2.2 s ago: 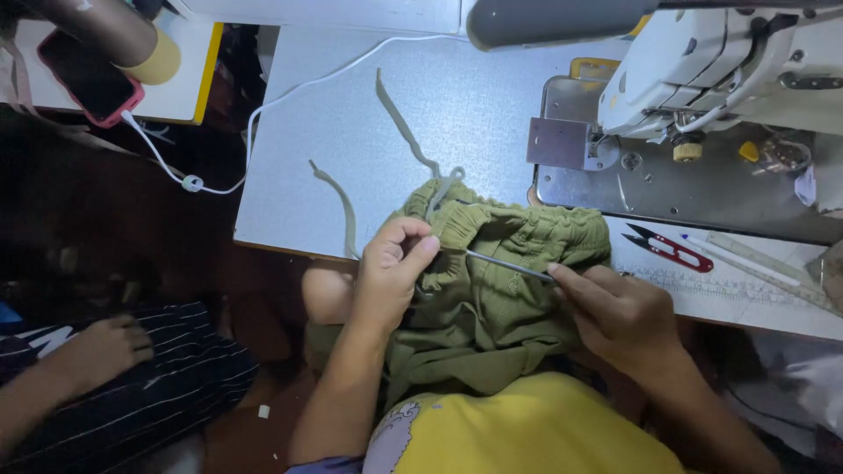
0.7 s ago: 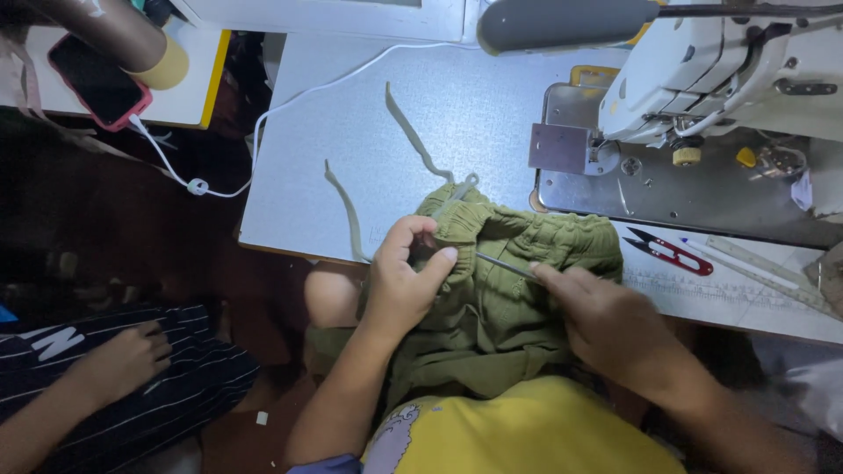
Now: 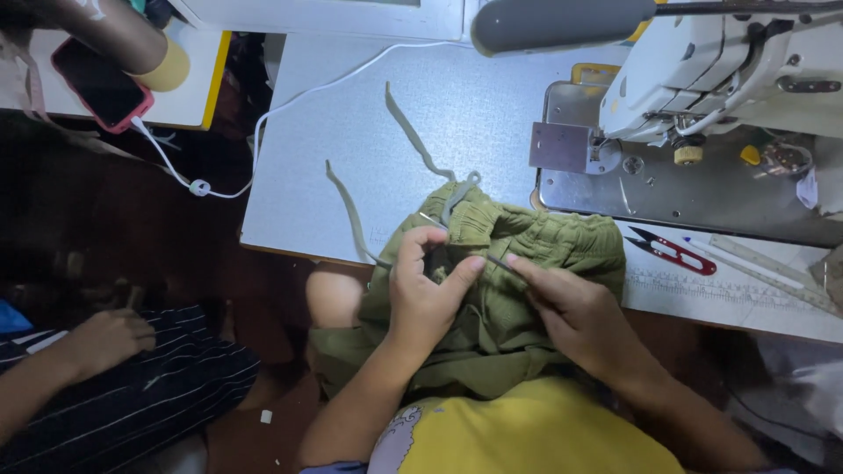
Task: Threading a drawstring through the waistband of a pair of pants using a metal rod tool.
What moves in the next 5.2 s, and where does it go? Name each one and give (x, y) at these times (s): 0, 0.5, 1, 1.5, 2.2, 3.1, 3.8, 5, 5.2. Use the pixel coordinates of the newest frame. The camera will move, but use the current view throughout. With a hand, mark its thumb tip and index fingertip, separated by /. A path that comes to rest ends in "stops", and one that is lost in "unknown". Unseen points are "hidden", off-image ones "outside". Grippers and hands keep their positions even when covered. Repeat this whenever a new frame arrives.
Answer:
olive green pants: (487, 316) (483, 316) (477, 319) (471, 309) (474, 317) (467, 321) (475, 304) (470, 304) (468, 301)
thin metal rod: (490, 258) (466, 230) (455, 238) (461, 234) (464, 240) (452, 247) (441, 221) (443, 181) (441, 182)
left hand: (477, 259)/(441, 237) (488, 261)/(463, 241) (477, 261)/(456, 245) (442, 229)/(431, 232) (451, 237)/(437, 236) (432, 232)/(434, 229) (432, 218)/(433, 213) (437, 228)/(440, 223) (434, 228)/(440, 227)
right hand: (539, 303)/(519, 257) (506, 272)/(495, 251) (484, 273)/(469, 258) (499, 266)/(466, 223) (472, 269)/(458, 231) (459, 208)/(454, 198) (415, 143)/(428, 157) (439, 134)/(439, 162) (429, 126)/(446, 143)

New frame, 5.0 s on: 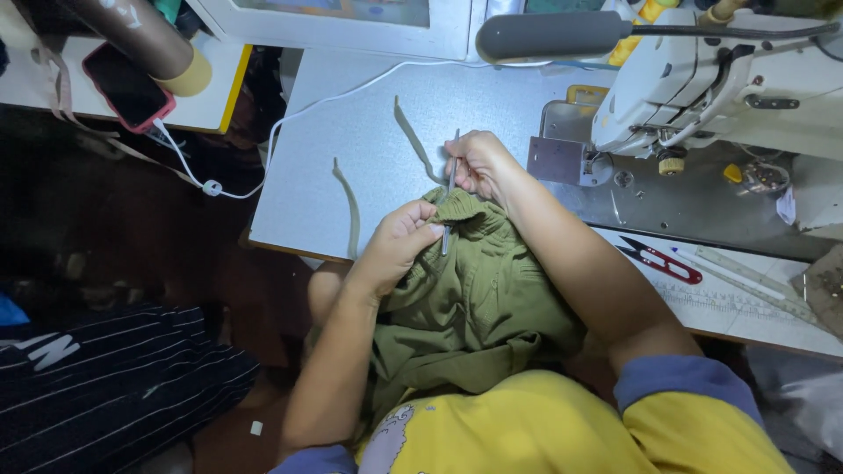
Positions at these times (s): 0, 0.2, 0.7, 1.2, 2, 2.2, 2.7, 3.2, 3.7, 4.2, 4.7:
olive green pants: (474, 300) (472, 298) (469, 294) (470, 294) (484, 292) (483, 296) (482, 290) (479, 288) (473, 287) (475, 285) (493, 289)
thin metal rod: (450, 187) (449, 187) (439, 188) (426, 233) (469, 181) (480, 161) (440, 184) stops
green drawstring: (419, 150) (419, 150) (396, 114) (426, 164) (442, 142) (470, 120) (446, 114) (344, 181) (343, 180) (466, 173) (484, 173)
left hand: (445, 227)/(448, 223) (442, 228)/(448, 227) (432, 227)/(437, 228) (422, 225)/(430, 224) (446, 221)/(449, 223) (437, 230)/(442, 232) (431, 220)/(436, 220) (426, 209)/(433, 205) (431, 196)/(433, 188) (445, 190)/(444, 190) (464, 179)/(465, 184)
right hand: (447, 143)/(447, 170) (439, 135)/(454, 152) (414, 129)/(406, 107) (434, 178)/(439, 174) (442, 150)/(449, 148) (465, 123)/(472, 123) (452, 118)/(447, 110) (435, 182)/(435, 189) (432, 186)/(434, 194) (463, 153)/(461, 166) (471, 149)/(471, 154)

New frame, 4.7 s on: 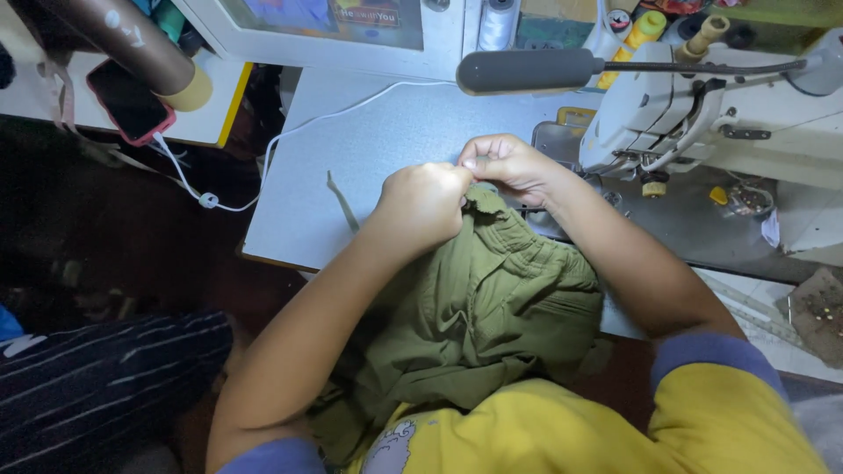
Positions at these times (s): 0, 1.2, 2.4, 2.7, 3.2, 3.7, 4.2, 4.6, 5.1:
olive green pants: (481, 303) (475, 305) (474, 321) (467, 320) (463, 316) (462, 312) (468, 316) stops
thin metal rod: (430, 199) (430, 199) (430, 199) (430, 199) (384, 175) (515, 279) (518, 283) (504, 275) (463, 227)
green drawstring: (474, 188) (340, 200) (448, 149) (412, 161) stops
left hand: (453, 194)/(455, 199) (475, 204)/(474, 195) (455, 305)/(448, 284) (440, 281)/(431, 257) (428, 253)/(426, 243) (431, 248)/(425, 241) (458, 258)/(423, 228) (467, 259)/(434, 236) (462, 253)/(464, 241)
right hand: (462, 165)/(462, 170) (478, 213)/(474, 216) outside/(397, 9) (408, 181)/(410, 170) (411, 179)/(404, 171) (548, 297)/(531, 277) (543, 301)/(529, 278) (523, 294)/(506, 270) (495, 266)/(494, 262)

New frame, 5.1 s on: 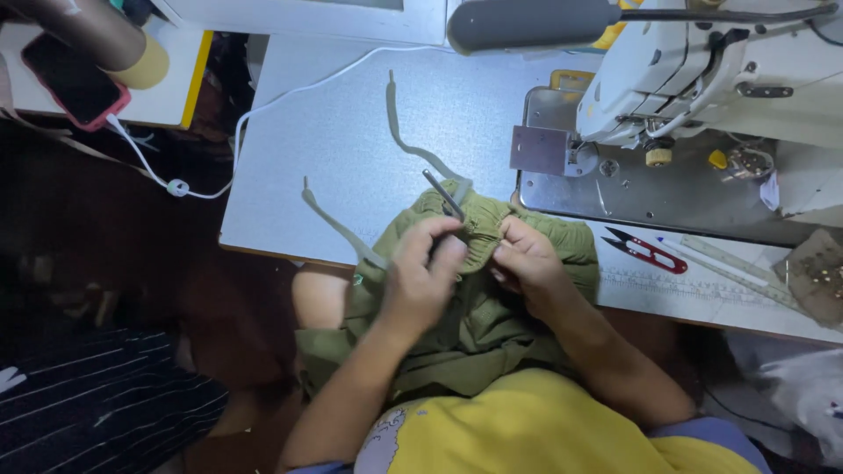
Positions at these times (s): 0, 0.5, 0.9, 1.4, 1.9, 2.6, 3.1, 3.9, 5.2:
olive green pants: (468, 305) (461, 306) (469, 313) (469, 305) (462, 311) (463, 302) (464, 300) (463, 294) (450, 281)
thin metal rod: (457, 211) (466, 220) (456, 185) (445, 191) (461, 231) (452, 236) (453, 236) (541, 307) (504, 99)
green drawstring: (406, 146) (406, 146) (406, 146) (406, 146) (406, 146) (406, 146) (406, 146) (406, 146) (386, 96)
left hand: (458, 240)/(459, 227) (475, 213)/(463, 218) (492, 239)/(461, 207) (461, 228)/(444, 212) (447, 215)/(438, 209) (438, 216)/(440, 208) (430, 215)/(427, 207) (425, 208)/(424, 203) (396, 177)/(393, 177)
right hand: (492, 250)/(491, 246) (491, 236)/(496, 247) (489, 220)/(488, 227) (483, 230)/(468, 235) (465, 252)/(452, 220) (503, 206)/(489, 189) (455, 154)/(437, 152) (577, 374)/(570, 336) (399, 126)/(399, 123)

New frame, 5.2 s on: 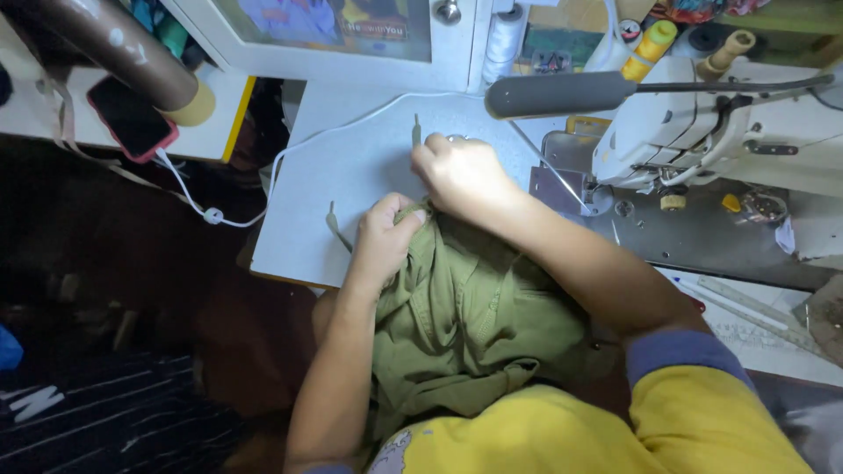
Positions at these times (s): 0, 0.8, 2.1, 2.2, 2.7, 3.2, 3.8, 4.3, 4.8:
olive green pants: (472, 313) (486, 321) (493, 324) (496, 329) (503, 346) stops
green drawstring: (418, 140) (428, 180) (457, 213) (471, 223) (497, 243) (485, 249) (485, 254) (490, 256) (506, 267)
gray gooseneck lamp: (558, 93) (582, 181) (596, 177) stops
left hand: (422, 212)/(419, 212) (453, 218)/(452, 222) (450, 257)/(460, 245) (464, 267)/(469, 252) (494, 290)/(494, 294) (485, 285)/(487, 287) (491, 289)/(491, 287) (494, 287)/(493, 287) (503, 292)/(496, 290)
right hand: (427, 166)/(427, 163) (573, 192)/(546, 156) (467, 218)/(475, 214) (486, 235)/(486, 226) (517, 258)/(514, 261) (503, 258)/(514, 263) (504, 262)/(520, 262) (508, 264)/(528, 262) (516, 264)/(532, 265)

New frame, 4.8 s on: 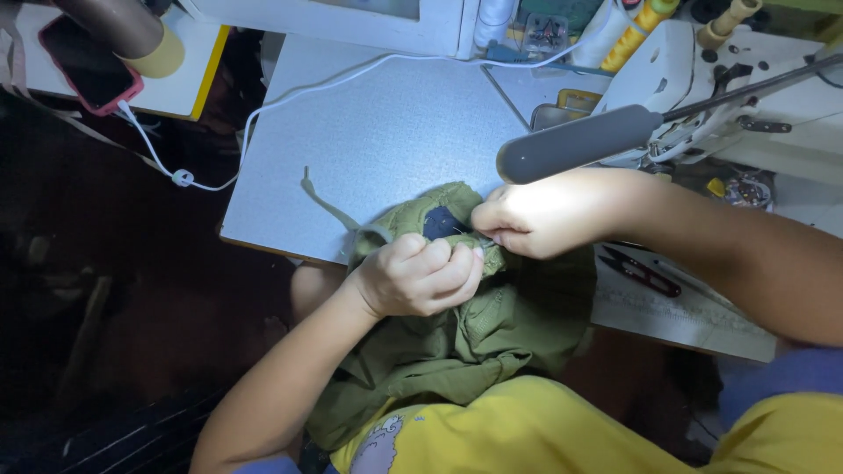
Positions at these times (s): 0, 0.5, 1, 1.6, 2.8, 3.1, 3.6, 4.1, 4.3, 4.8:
olive green pants: (472, 321) (476, 317) (472, 315) (486, 305) (467, 303) (458, 314) (454, 308) (467, 303) stops
green drawstring: (485, 241) (330, 209) (333, 211) (341, 206) (477, 272) (466, 228) (465, 232) (452, 237) (450, 226) (451, 225)
left hand: (478, 265)/(472, 262) (462, 253)/(481, 241) (471, 226)/(461, 223) (497, 235)/(480, 202) (435, 271)/(399, 263) (424, 265)/(422, 281) (409, 224)/(405, 252) (429, 241)/(415, 217) (412, 233)/(400, 208) (431, 232)/(422, 201)
right hand: (495, 238)/(511, 239) (483, 234)/(491, 241) (475, 236)/(468, 234) (488, 222)/(471, 215) (482, 262)/(478, 266) (474, 294)/(474, 290) (464, 300)/(463, 294) (477, 229)/(476, 240) (474, 236)/(472, 241) (466, 220)/(466, 230)

